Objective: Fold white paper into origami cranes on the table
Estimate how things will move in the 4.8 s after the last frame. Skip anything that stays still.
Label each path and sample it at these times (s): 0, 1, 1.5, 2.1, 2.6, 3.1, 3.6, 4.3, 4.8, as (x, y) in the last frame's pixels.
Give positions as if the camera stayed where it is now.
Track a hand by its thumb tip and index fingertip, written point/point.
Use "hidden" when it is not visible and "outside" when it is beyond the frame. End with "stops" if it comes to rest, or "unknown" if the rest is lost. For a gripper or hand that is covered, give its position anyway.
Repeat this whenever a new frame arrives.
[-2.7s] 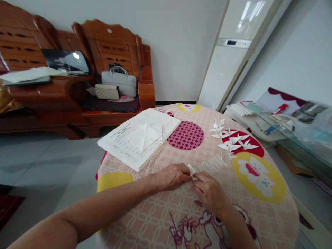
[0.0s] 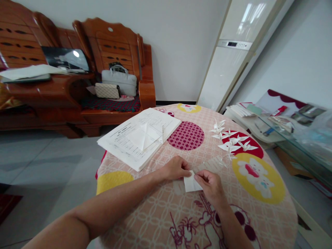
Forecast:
left hand: (191, 175)/(186, 177) (183, 187)/(188, 184) (186, 183)/(186, 184) (185, 180)/(184, 183) (184, 180)/(184, 183) (185, 179)/(185, 180) (187, 182)/(190, 183) (187, 182)/(188, 184) (186, 182)/(187, 184)
right hand: (195, 176)/(196, 182) (192, 190)/(190, 190) (194, 184)/(193, 190) (194, 181)/(195, 189) (194, 179)/(193, 187) (194, 179)/(192, 186) (194, 180)/(193, 186) (199, 182)/(200, 190) (198, 186)/(198, 190)

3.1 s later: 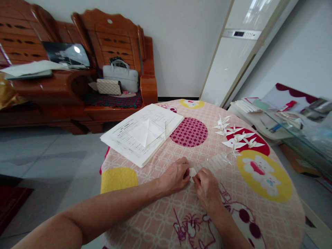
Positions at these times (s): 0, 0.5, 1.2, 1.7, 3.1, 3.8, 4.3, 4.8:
partly folded white origami paper: (192, 173) (194, 176) (196, 178) (196, 178) (197, 178) (192, 177) (192, 177) (194, 177)
left hand: (188, 176)/(189, 177) (191, 178)/(194, 180) (190, 178)/(191, 180) (190, 178)/(190, 180) (190, 178)/(191, 180) (184, 177)/(192, 177) (184, 177)/(192, 177) (184, 177)/(193, 172)
right hand: (197, 176)/(196, 183) (197, 176)/(196, 183) (203, 179)/(204, 186) (202, 182)/(201, 187) (203, 177)/(202, 178) (198, 179)/(197, 180) (198, 181)/(197, 180) (202, 176)/(204, 182)

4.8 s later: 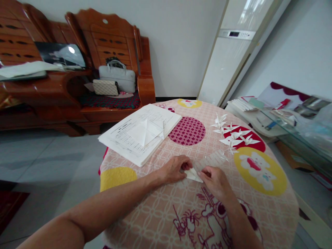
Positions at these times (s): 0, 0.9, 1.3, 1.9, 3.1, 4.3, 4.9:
partly folded white origami paper: (193, 175) (198, 159) (197, 160) (197, 162) (197, 166) stops
left hand: (182, 175)/(192, 170) (196, 157)/(199, 150) (199, 157)/(199, 151) (200, 157)/(198, 158) (197, 158)/(200, 160) (193, 158)/(193, 161) (194, 159)/(197, 161)
right hand: (200, 174)/(202, 179) (196, 159)/(195, 165) (198, 156)/(198, 163) (199, 157)/(196, 162) (201, 158)/(197, 165) (195, 162)/(194, 167) (196, 160)/(194, 165)

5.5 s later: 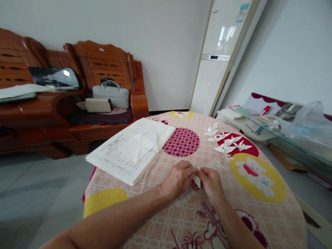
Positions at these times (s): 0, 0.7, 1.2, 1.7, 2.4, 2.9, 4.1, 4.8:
left hand: (195, 173)/(197, 176) (192, 176)/(198, 177) (192, 172)/(199, 175) (193, 168)/(188, 176) (193, 170)/(189, 175) (192, 169)/(188, 175) (193, 170)/(188, 176) (194, 170)/(190, 177)
right hand: (194, 169)/(194, 178) (196, 172)/(197, 178) (195, 172)/(194, 174) (196, 174)/(193, 175) (194, 173)/(192, 179) (192, 174)/(190, 180) (192, 178)/(190, 185) (196, 174)/(193, 178)

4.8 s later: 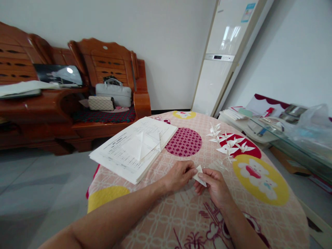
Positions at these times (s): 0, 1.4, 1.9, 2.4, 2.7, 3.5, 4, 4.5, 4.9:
partly folded white origami paper: (199, 176) (194, 177) (196, 174) (197, 173) (195, 171) stops
left hand: (197, 171)/(192, 177) (197, 166)/(191, 173) (196, 174)/(195, 166) (194, 178)/(195, 167) (193, 176)/(194, 167) (196, 174)/(195, 164) stops
right hand: (199, 174)/(196, 178) (197, 175)/(197, 184) (199, 170)/(199, 179) (200, 169)/(198, 170) (199, 173)/(197, 170) (200, 172)/(198, 170) (201, 170)/(198, 172) (204, 168)/(199, 168) (199, 172)/(196, 169)

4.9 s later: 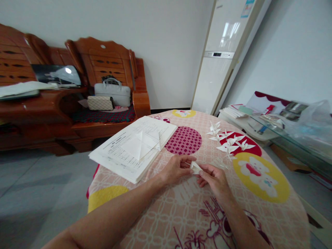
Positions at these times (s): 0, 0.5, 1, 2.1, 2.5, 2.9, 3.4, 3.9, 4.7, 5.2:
partly folded white origami paper: (196, 169) (197, 170) (197, 171) (196, 171) (198, 171) (197, 172) (196, 175) (196, 174) (192, 174) (190, 174)
left hand: (196, 173)/(196, 161) (198, 175)/(199, 163) (193, 173)/(197, 162) (191, 172)/(195, 161) (191, 172)/(196, 159) (189, 173)/(194, 164) (188, 175)/(193, 170) (188, 175)/(195, 170) (187, 171)/(189, 171) (187, 169)/(187, 172)
right hand: (199, 171)/(196, 167) (199, 172)/(196, 169) (198, 175)/(195, 168) (200, 171)/(196, 164) (199, 172)/(195, 171) (199, 174)/(197, 178) (202, 176)/(204, 177) (199, 177)/(199, 177) (195, 176)/(195, 178) (192, 174)/(191, 172)

